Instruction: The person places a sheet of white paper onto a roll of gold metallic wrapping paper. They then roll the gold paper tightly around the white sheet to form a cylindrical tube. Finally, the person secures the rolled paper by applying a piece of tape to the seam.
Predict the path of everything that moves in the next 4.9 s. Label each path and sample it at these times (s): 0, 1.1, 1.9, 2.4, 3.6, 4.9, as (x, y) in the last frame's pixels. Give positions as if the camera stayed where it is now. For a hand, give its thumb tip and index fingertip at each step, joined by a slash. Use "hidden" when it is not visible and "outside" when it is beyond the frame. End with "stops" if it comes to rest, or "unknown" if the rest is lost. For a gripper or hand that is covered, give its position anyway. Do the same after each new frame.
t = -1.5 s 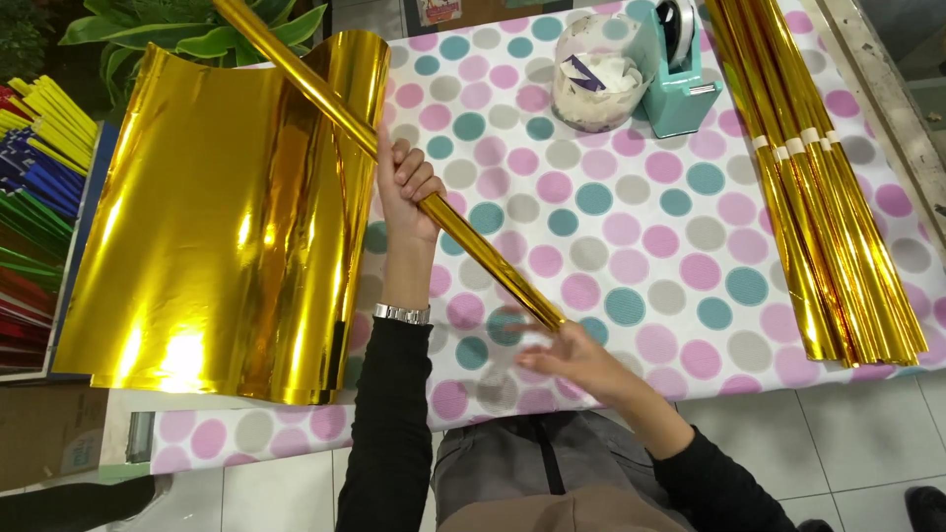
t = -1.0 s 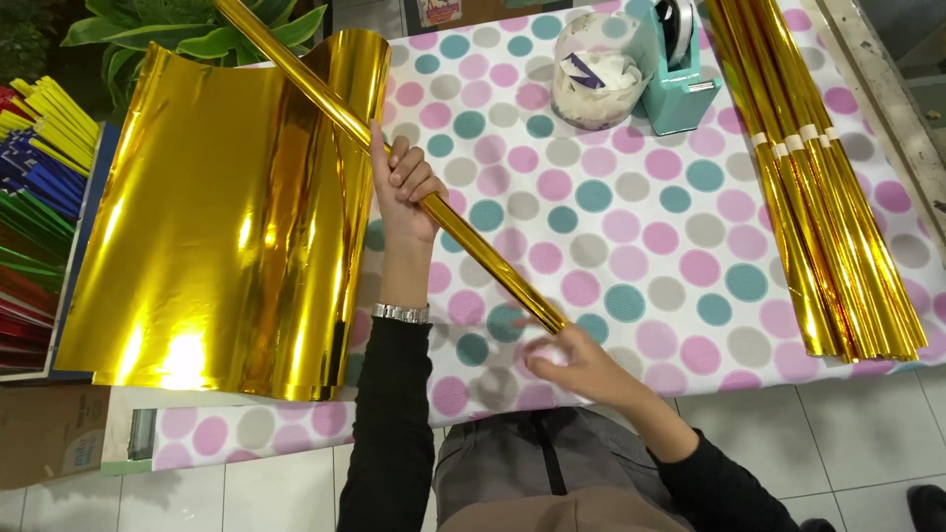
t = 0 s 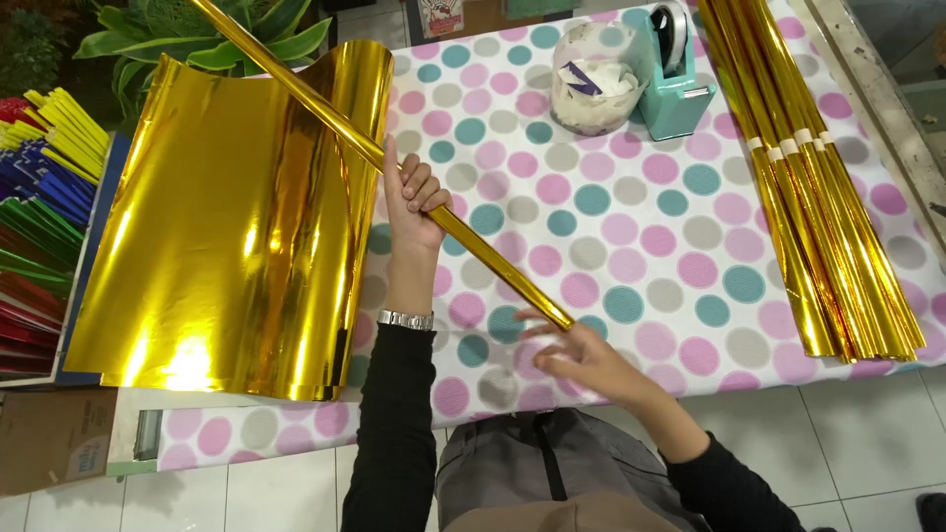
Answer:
rolled gold foil tube: (384, 161) (391, 180) (376, 181) (373, 185) (478, 190) (391, 162)
left hand: (389, 143)/(403, 182) (390, 153)/(401, 188) (364, 161)/(382, 193) (339, 178)/(372, 195) (454, 212)/(477, 221) (418, 192)/(444, 182)
right hand: (545, 357)/(535, 323) (550, 338)/(558, 342) (549, 359)/(525, 335) (537, 376)/(520, 344) (469, 153)/(496, 162) (553, 316)/(537, 295)

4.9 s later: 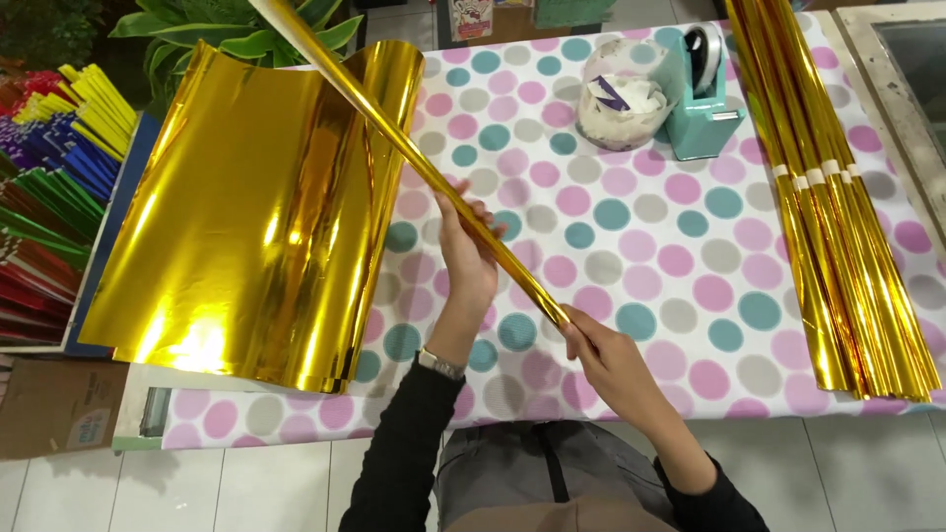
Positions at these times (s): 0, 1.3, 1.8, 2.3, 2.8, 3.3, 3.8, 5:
rolled gold foil tube: (421, 166) (424, 197) (432, 195) (433, 192) (401, 181) (399, 171) (403, 172) (381, 190)
left hand: (445, 197)/(470, 188) (419, 202)/(438, 185) (428, 197)/(453, 185) (431, 197)/(455, 185) (419, 200)/(440, 185) (405, 194)/(434, 179) (413, 195)/(436, 185) (393, 208)/(415, 200)
right hand: (570, 329)/(554, 307) (567, 414)/(543, 345) (567, 369)/(560, 360) (555, 387)/(544, 349) (559, 352)/(548, 315) (564, 355)/(549, 316) (594, 354)/(561, 322) (587, 354)/(554, 325)

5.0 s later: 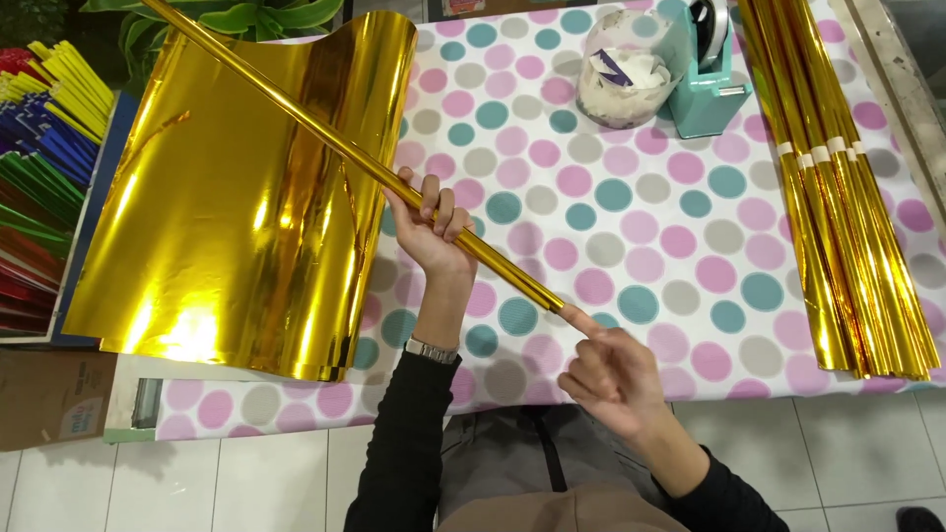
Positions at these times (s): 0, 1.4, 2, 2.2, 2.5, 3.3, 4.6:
rolled gold foil tube: (375, 168) (429, 167) (544, 193) (565, 191) (581, 227) (408, 155) (408, 191)
left hand: (388, 187)/(411, 179) (428, 172)/(449, 173) (494, 233)/(514, 256) (466, 243)/(525, 227) (501, 210)/(518, 202) (476, 207)/(489, 213) (387, 177)/(413, 184)
right hand: (592, 336)/(557, 307) (604, 289)/(586, 269) (536, 211)/(534, 196) (551, 212)/(545, 199) (529, 232)/(533, 215) (563, 300)/(560, 290) (571, 362)/(579, 361)

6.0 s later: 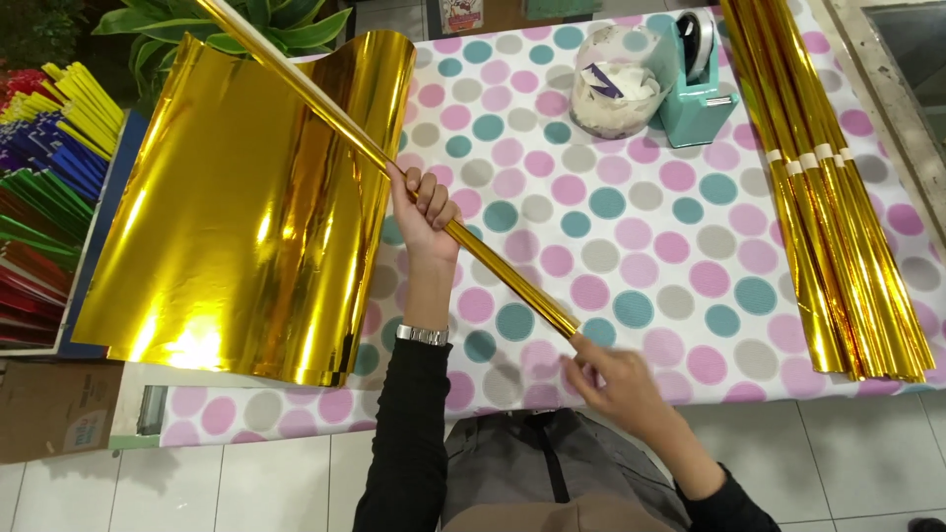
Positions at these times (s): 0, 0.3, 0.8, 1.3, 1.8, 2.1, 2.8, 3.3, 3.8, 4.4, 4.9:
rolled gold foil tube: (396, 176) (390, 172) (406, 180) (477, 198) (507, 234) (488, 223) (498, 224) (493, 207) (484, 221) (476, 227) (470, 232)
small white paper strip: hidden hidden hidden hidden hidden hidden (648, 17) (590, 148) (548, 213) (544, 220) (541, 228)
left hand: (390, 168)/(413, 191) (376, 176)/(408, 177) (418, 199)/(455, 205) (490, 208)/(484, 197) (520, 239)/(515, 232) (527, 242)/(522, 237) (531, 239)/(527, 234) (520, 210)/(509, 204) (531, 226)/(519, 214) (538, 234)/(525, 219) (544, 244)/(532, 224)
right hand: (569, 366)/(558, 333) (572, 366)/(555, 326) (569, 295)/(563, 273) (572, 266)/(567, 262) (650, 113)/(640, 98) (637, 79)/(621, 70) (656, 25)/(645, 30) (591, 144)/(582, 124) (565, 222)/(555, 213) (555, 222)/(547, 226) (550, 228)/(546, 238)

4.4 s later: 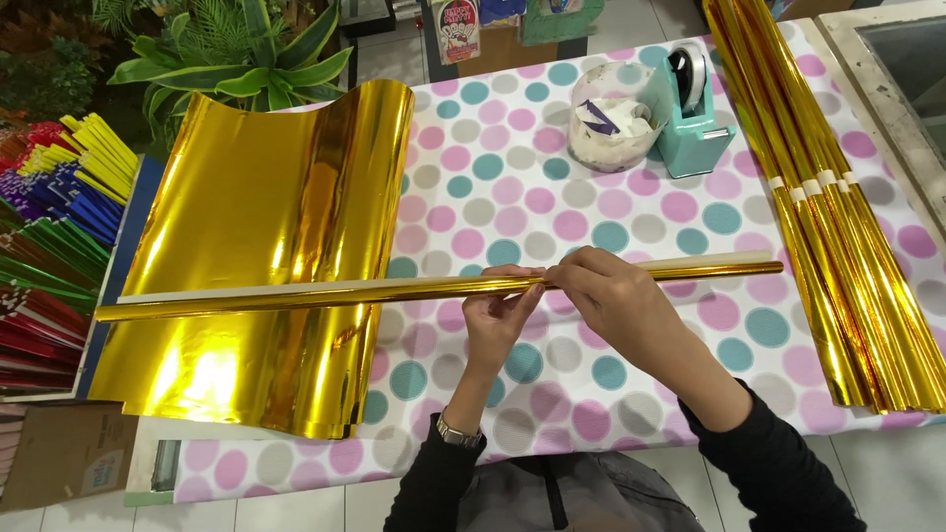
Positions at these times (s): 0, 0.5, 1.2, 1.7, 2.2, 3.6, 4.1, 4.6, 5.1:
rolled gold foil tube: (480, 285) (475, 289) (496, 292) (545, 299) (542, 292) (538, 290) (534, 289) (511, 303) (514, 307)
small white paper strip: (548, 278) (546, 283) (548, 296) (547, 308) (551, 302) (569, 298) (549, 300) (576, 304) (580, 314)
left hand: (543, 288)/(530, 274) (549, 296)/(536, 276) (546, 297)/(536, 287) (539, 286)/(529, 285) (534, 270)/(531, 281) (540, 288)/(529, 272) (528, 276)/(517, 271) (527, 302)/(525, 293) (527, 309)/(525, 300)
right hand: (559, 279)/(551, 284) (555, 284)/(551, 293) (552, 302)/(549, 296) (558, 309)/(551, 305) (568, 303)/(555, 298) (565, 309)/(562, 287) (555, 306)/(549, 301) (588, 296)/(582, 296) (576, 309)/(572, 307)

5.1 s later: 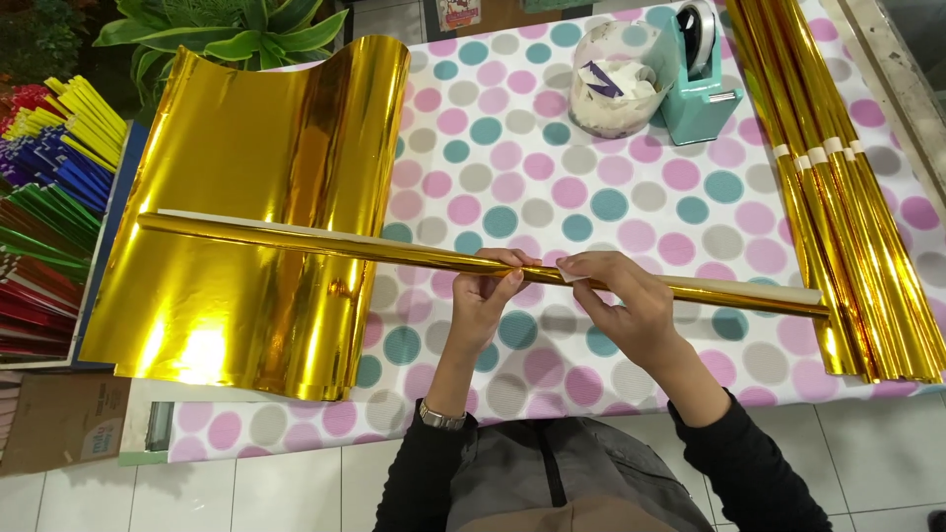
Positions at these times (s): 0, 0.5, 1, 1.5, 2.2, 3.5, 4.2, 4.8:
rolled gold foil tube: (506, 269) (501, 268) (491, 265) (498, 254) (531, 259) (528, 248) (520, 267) (531, 276)
small white paper strip: (572, 275) (569, 278) (562, 277) (551, 274) (542, 270) (534, 251) (544, 264) (559, 278)
left hand: (519, 273)/(518, 263) (516, 272)/(515, 263) (513, 269)/(512, 261) (510, 258)/(506, 244) (519, 245)/(514, 246) (526, 243)/(518, 236) (545, 272)/(543, 255) (555, 278)/(553, 276)
right hand: (568, 270)/(564, 267) (561, 271)/(557, 268) (559, 273)/(552, 264) (553, 272)/(545, 260) (554, 270)/(547, 268) (551, 257)/(544, 252) (557, 270)/(547, 266) (724, 77)/(728, 85)

